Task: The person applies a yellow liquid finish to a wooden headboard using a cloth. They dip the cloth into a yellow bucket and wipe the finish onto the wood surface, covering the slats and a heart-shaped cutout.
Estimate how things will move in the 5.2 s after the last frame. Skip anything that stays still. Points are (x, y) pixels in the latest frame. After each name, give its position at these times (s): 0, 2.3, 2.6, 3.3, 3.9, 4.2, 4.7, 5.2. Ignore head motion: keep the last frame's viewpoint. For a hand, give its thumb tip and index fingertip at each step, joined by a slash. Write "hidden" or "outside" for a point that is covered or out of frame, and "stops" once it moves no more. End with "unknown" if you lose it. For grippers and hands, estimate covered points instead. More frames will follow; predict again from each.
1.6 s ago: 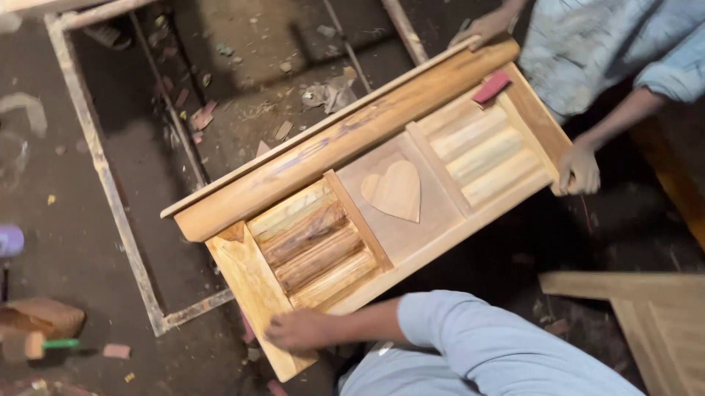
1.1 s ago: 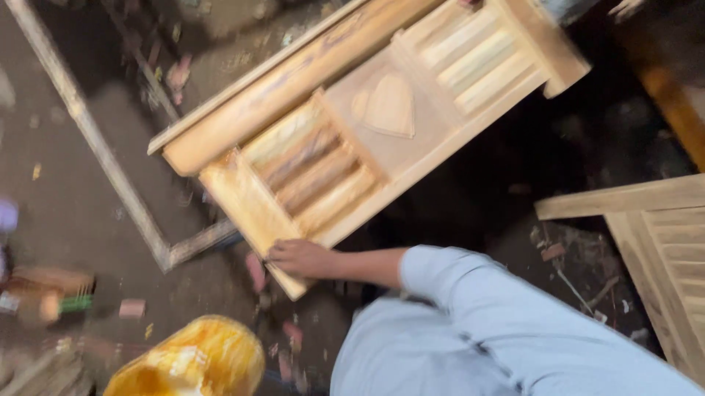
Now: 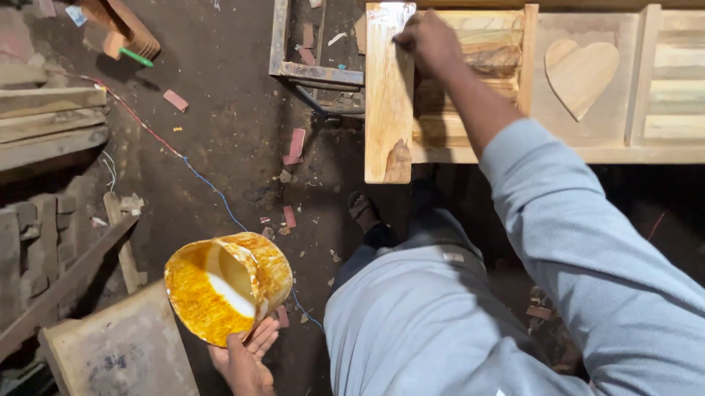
yellow plastic bucket: (227, 287) hidden hidden (446, 137) (456, 121) (450, 120) stops
small dark blue cloth: (401, 40) hidden (577, 272) (641, 138) (575, 59) (571, 87) (557, 90) (551, 78)
right hand: (399, 46)/(390, 38) (496, 181)/(486, 165) (586, 255)/(591, 250) (632, 146)/(639, 128) (572, 80)/(571, 60) (568, 105)/(567, 86) (565, 94)/(553, 79) (560, 89)/(552, 76)

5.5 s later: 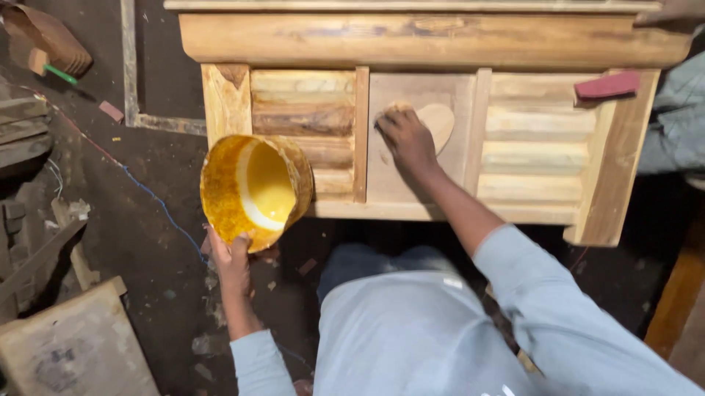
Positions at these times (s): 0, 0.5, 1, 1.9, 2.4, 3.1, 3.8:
yellow plastic bucket: (256, 192) (252, 194) (255, 187) (255, 176) stops
small dark blue cloth: (381, 124) (397, 145) (414, 128) (431, 131) (427, 137) (436, 107) (425, 157)
right hand: (384, 135)/(380, 122) (406, 159)/(402, 145) (418, 143)/(414, 126) (438, 140)/(437, 118) (435, 145)/(423, 127) (436, 113)/(438, 101) (431, 157)/(432, 144)

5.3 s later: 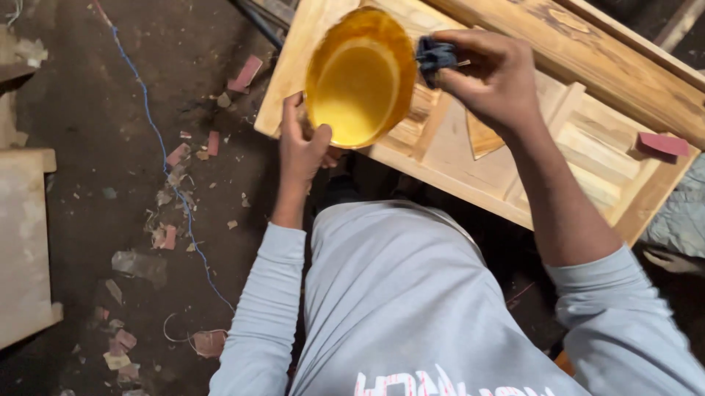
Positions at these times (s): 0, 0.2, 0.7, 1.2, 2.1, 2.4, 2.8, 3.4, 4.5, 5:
yellow plastic bucket: (360, 78) (358, 79) (361, 77) (363, 78) (338, 86) (338, 87) (335, 94) (340, 113) (322, 93) (326, 100)
small dark blue cloth: (435, 57) (362, 78) (362, 72) (352, 72) (442, 127) (459, 97) (429, 162) (462, 180) (478, 187) (484, 190)
left hand: (328, 127)/(308, 93) (334, 124)/(312, 92) (345, 122)/(307, 86) (343, 123)/(307, 85) (314, 134)/(293, 102) (315, 127)/(290, 97) (313, 126)/(296, 100) (316, 121)/(303, 99) (292, 118)/(279, 100) (295, 119)/(283, 101)
right hand: (439, 77)/(437, 47) (376, 89)/(365, 69) (363, 79)/(362, 67) (353, 82)/(350, 60) (448, 135)/(446, 114) (462, 108)/(460, 87) (438, 172)/(424, 158) (469, 187)/(458, 171) (488, 195)/(474, 185) (487, 190)/(471, 179)

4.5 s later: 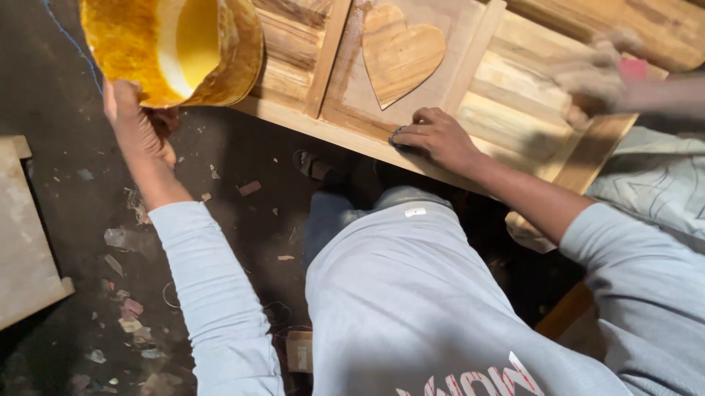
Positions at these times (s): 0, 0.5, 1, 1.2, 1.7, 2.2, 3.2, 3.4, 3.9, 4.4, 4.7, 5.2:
yellow plastic bucket: (172, 42) (177, 51) (164, 27) (176, 28) (169, 30) (171, 24) (177, 22) (178, 24) (198, 41) (179, 50) stops
small dark blue cloth: (397, 139) (401, 142) (445, 83) (443, 43) (224, 56) outside (214, 22) (190, 13) (423, 5) (450, 27) outside (381, 14)
left hand: (121, 75)/(127, 56) (124, 76)/(131, 56) (125, 59)/(118, 27) (147, 81)/(145, 69) (154, 84)/(139, 69) (168, 79)/(147, 66) (163, 70)/(144, 52) (161, 73)/(146, 53) (159, 84)/(146, 60) (126, 83)/(119, 51) (129, 81)/(123, 51) (128, 84)/(126, 53)
right hand: (409, 147)/(391, 137) (405, 142)/(385, 130) (440, 96)/(428, 76) (451, 75)/(455, 32) (226, 63)/(235, 19) (208, 14)/outside (223, 33)/(216, 10) (205, 35)/outside (423, 3)/outside (455, 31)/(454, 13) (367, 3)/outside (382, 26)/(380, 1)

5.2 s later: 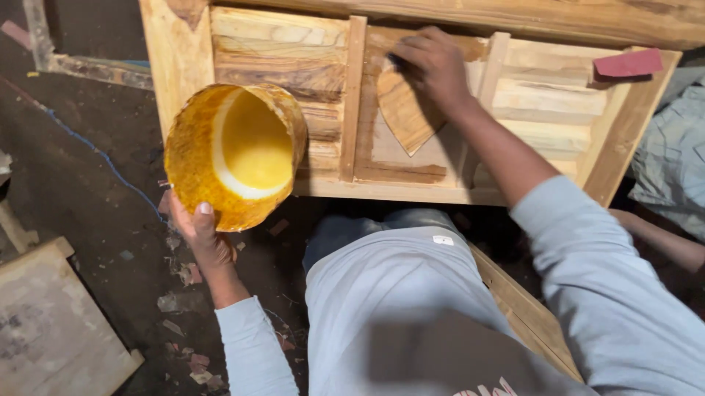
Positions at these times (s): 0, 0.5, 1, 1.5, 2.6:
small dark blue cloth: (398, 61) (435, 66) (447, 49) (456, 107) (444, 83)
right hand: (400, 70)/(396, 51) (438, 75)/(433, 60) (437, 61)/(436, 45) (460, 113)/(460, 98) (447, 97)/(444, 80)

